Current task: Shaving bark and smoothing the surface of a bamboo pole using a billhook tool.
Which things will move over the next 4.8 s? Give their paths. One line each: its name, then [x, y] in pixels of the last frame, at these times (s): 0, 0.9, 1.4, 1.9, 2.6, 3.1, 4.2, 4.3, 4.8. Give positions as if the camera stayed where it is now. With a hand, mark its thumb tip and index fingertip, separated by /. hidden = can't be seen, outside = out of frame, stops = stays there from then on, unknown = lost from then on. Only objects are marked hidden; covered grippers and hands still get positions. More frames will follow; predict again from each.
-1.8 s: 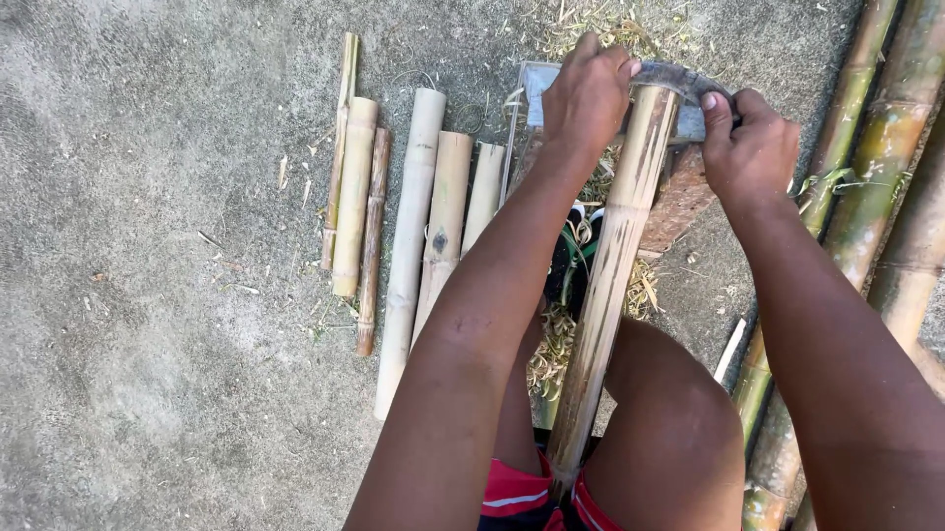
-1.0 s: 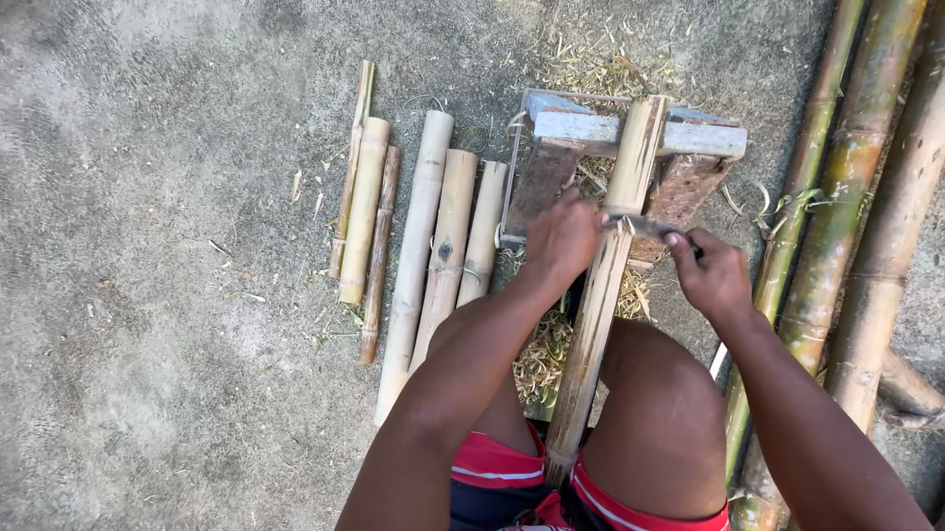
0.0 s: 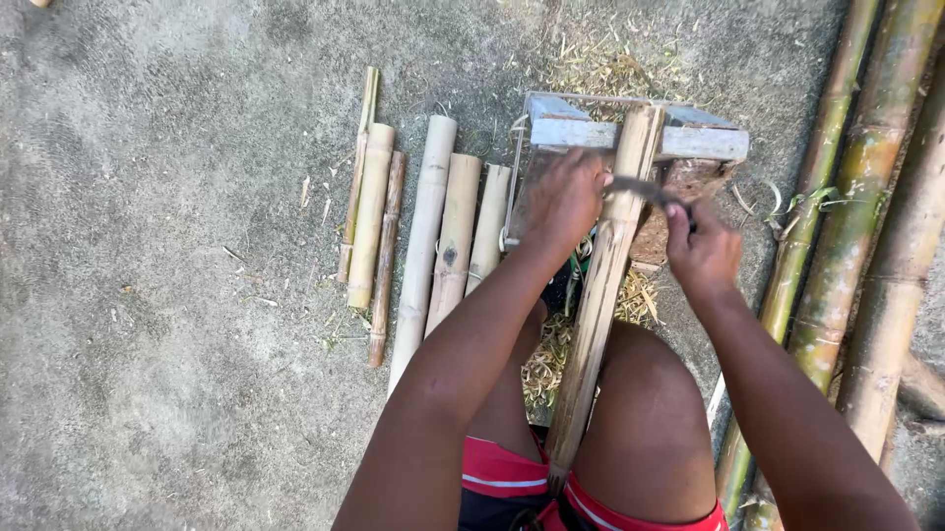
curved billhook: [653, 193] [675, 111] [651, 231] [672, 106] [657, 173] [659, 104] [654, 233] [675, 202] [693, 129]
partly shaved bamboo pole: [600, 295] [600, 295] [600, 295] [600, 295] [600, 295] [600, 295] [603, 306] [600, 303] [604, 319]
left hand: [604, 184]/[594, 182] [620, 106]/[611, 111] [588, 212]/[582, 218] [617, 92]/[610, 89] [603, 156]/[595, 155] [606, 91]/[596, 92] [605, 296]/[585, 265] [645, 333]/[578, 279] [626, 295]/[571, 242]
right hand: [677, 208]/[681, 225] [692, 124]/[707, 141] [667, 238]/[674, 246] [688, 120]/[697, 140] [678, 186]/[682, 207] [672, 113]/[688, 127] [678, 263]/[670, 286] [706, 242]/[690, 267] [719, 152]/[719, 183]

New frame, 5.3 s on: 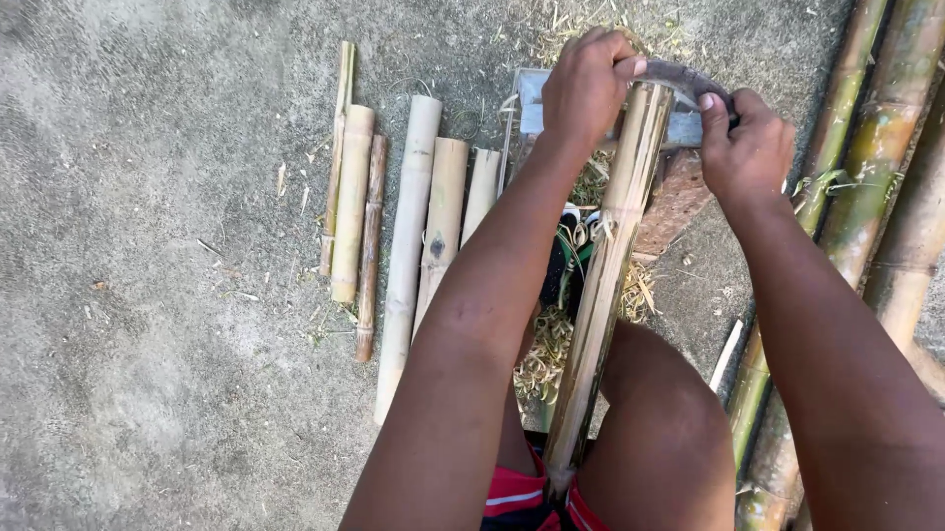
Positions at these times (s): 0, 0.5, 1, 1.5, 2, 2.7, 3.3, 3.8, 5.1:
curved billhook: [690, 83] [674, 165] [662, 225] [664, 200] [649, 301] [647, 285] [642, 264] [621, 419] [639, 337]
left hand: [637, 69]/[628, 74] [622, 150]/[615, 157] [608, 213]/[602, 217] [602, 187]/[597, 195] [593, 278]/[590, 280] [590, 266]/[587, 273] [593, 252]/[581, 253] [565, 398]/[562, 402] [577, 320]/[572, 323]
right hand: [707, 102]/[717, 123] [691, 180]/[699, 195] [674, 243]/[684, 259] [679, 212]/[694, 226] [663, 312]/[674, 324] [664, 301]/[681, 311] [659, 275]/[681, 290] [639, 437]/[653, 432] [655, 353]/[669, 349]

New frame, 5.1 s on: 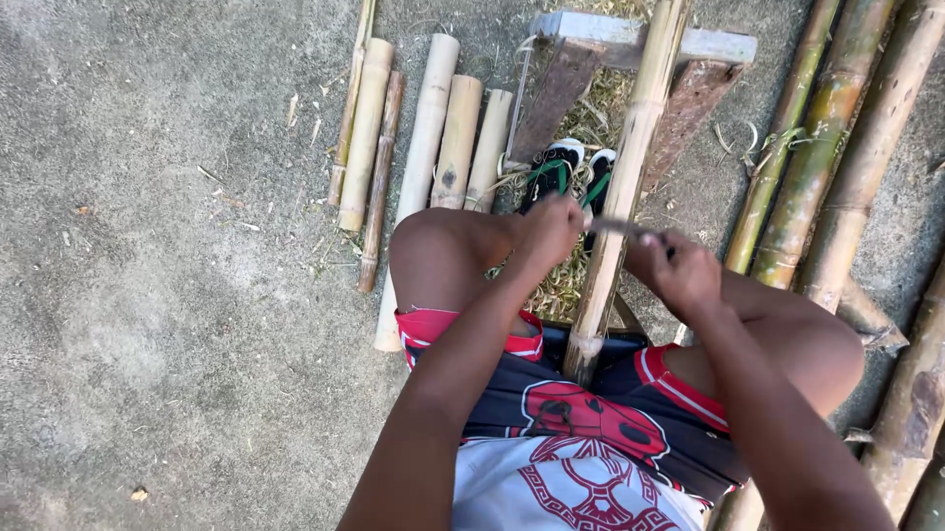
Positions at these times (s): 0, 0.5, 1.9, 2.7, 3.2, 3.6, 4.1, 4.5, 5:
curved billhook: [633, 230] [644, 172] [724, 148] [691, 0] [672, 62] [659, 134] [697, 18] [691, 44] [660, 150]
partly shaved bamboo pole: [623, 189] [623, 189] [617, 217] [604, 207] stops
left hand: [580, 216]/[576, 221] [600, 154]/[587, 159] [619, 288]/[595, 256] outside [622, 47]/[614, 54] [604, 126]/[598, 131] [647, 7]/[637, 16] [644, 27]/[633, 34] [602, 132]/[597, 138]
right hand: [647, 242]/[657, 244] [659, 183]/[676, 196] [754, 192]/[729, 215] [705, 11]/[713, 39] [685, 76]/[694, 96] [670, 149]/[677, 171] [715, 32]/[726, 56] [703, 61]/[713, 78] [682, 164]/[689, 188]

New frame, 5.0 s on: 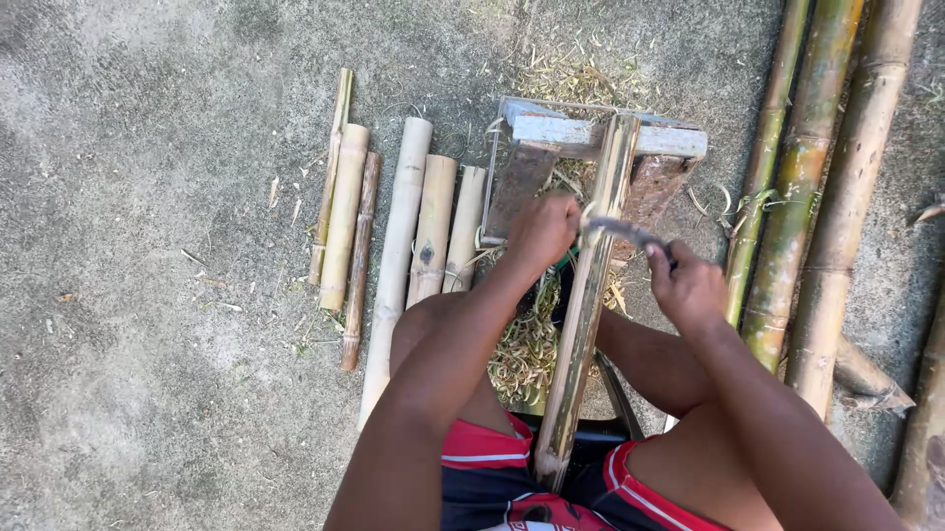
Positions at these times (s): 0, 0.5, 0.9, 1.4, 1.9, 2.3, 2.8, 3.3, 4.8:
curved billhook: [635, 235] [691, 127] [677, 126] [667, 108] [658, 134] [645, 202] [652, 224] [656, 117] [659, 166]
partly shaved bamboo pole: [586, 302] [587, 301] [588, 295] [586, 284] [586, 284] [586, 284] [586, 284] [590, 294] [597, 274]
left hand: [577, 217]/[572, 223] [601, 213]/[556, 188] [625, 246]/[584, 231] [610, 86]/[602, 92] [600, 115]/[599, 117] [582, 185]/[579, 191] [589, 234]/[581, 225] [626, 263]/[599, 238] [593, 160]/[599, 157]
right hand: [658, 248]/[668, 269] [717, 155]/[716, 183] [703, 151]/[702, 179] [684, 125]/[689, 145] [674, 154]/[684, 179] [662, 219]/[668, 238] [676, 245]/[667, 268] [675, 138]/[671, 162] [677, 177]/[684, 171]

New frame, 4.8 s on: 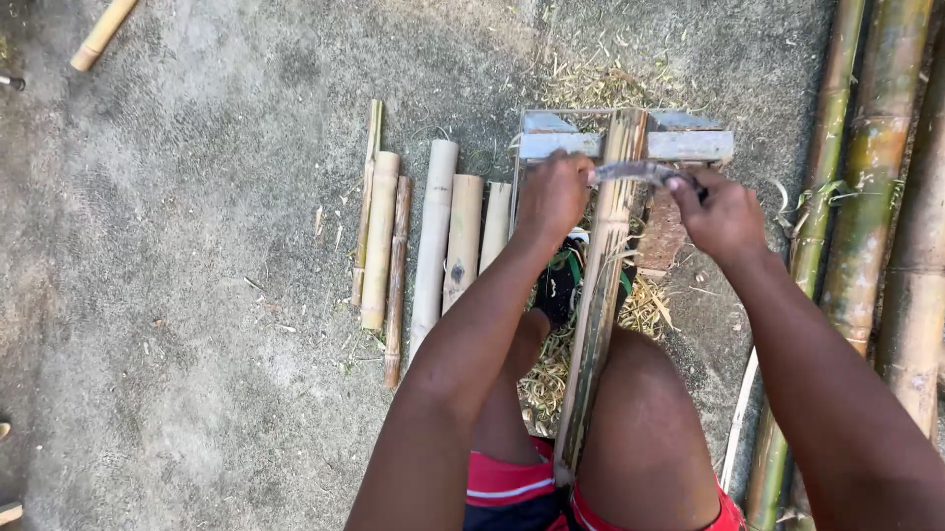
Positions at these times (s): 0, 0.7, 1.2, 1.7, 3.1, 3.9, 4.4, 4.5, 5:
curved billhook: [654, 173] [650, 161] [645, 228] [646, 202] [649, 277] [630, 254] [616, 373] [615, 400] [689, 307]
partly shaved bamboo pole: [596, 296] [596, 296] [596, 296] [596, 296] [596, 296] [596, 296] [596, 296] [596, 296] [614, 313]
left hand: [582, 174]/[589, 170] [579, 157]/[585, 157] [583, 223]/[581, 226] [578, 191]/[583, 194] [582, 274]/[585, 272] [570, 243]/[566, 244] [553, 368]/[553, 368] [551, 391]/[552, 391] [636, 368]/[587, 328]
right hand: [673, 183]/[686, 174] [670, 172]/[682, 186] [662, 243]/[671, 257] [666, 219]/[670, 238] [668, 284]/[677, 291] [642, 266]/[660, 279] [636, 381]/[655, 382] [629, 408]/[638, 401] [717, 353]/[695, 368]

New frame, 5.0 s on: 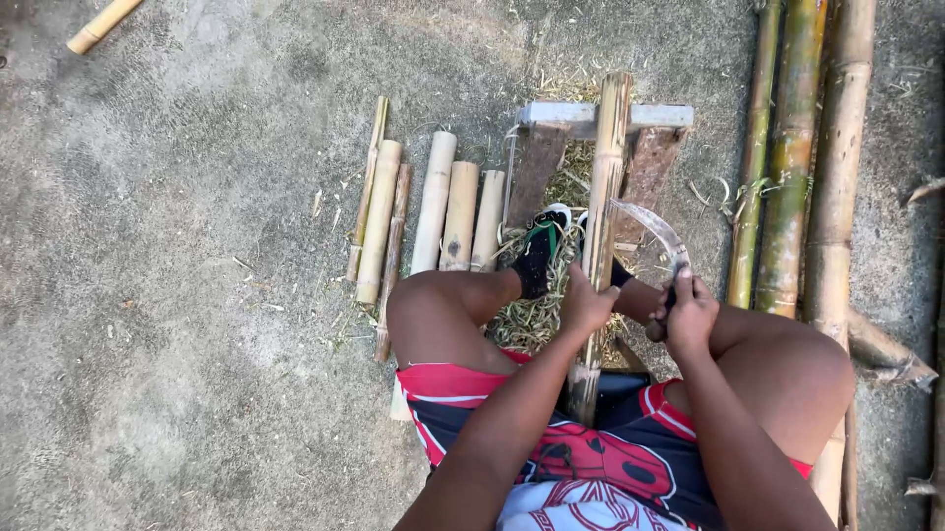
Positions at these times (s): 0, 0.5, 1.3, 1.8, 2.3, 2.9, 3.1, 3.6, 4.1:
curved billhook: [663, 233] [641, 121] [626, 101] [625, 178] [632, 123] [636, 86] [637, 106] [629, 179] [646, 125]
left hand: [620, 289]/[577, 263] [606, 247]/[560, 221] [583, 90]/[583, 91] [576, 168]/[582, 171] [575, 135]/[575, 140] [586, 82]/[589, 81] [591, 101]/[587, 106] [583, 168]/[581, 170] [592, 153]/[562, 147]
right hand: [686, 267]/[669, 286] [666, 140]/[662, 162] [638, 111]/[649, 125] [642, 185]/[648, 200] [641, 131]/[655, 151] [647, 95]/[664, 113] [648, 114]/[664, 131] [642, 184]/[651, 202] [669, 138]/[672, 166]

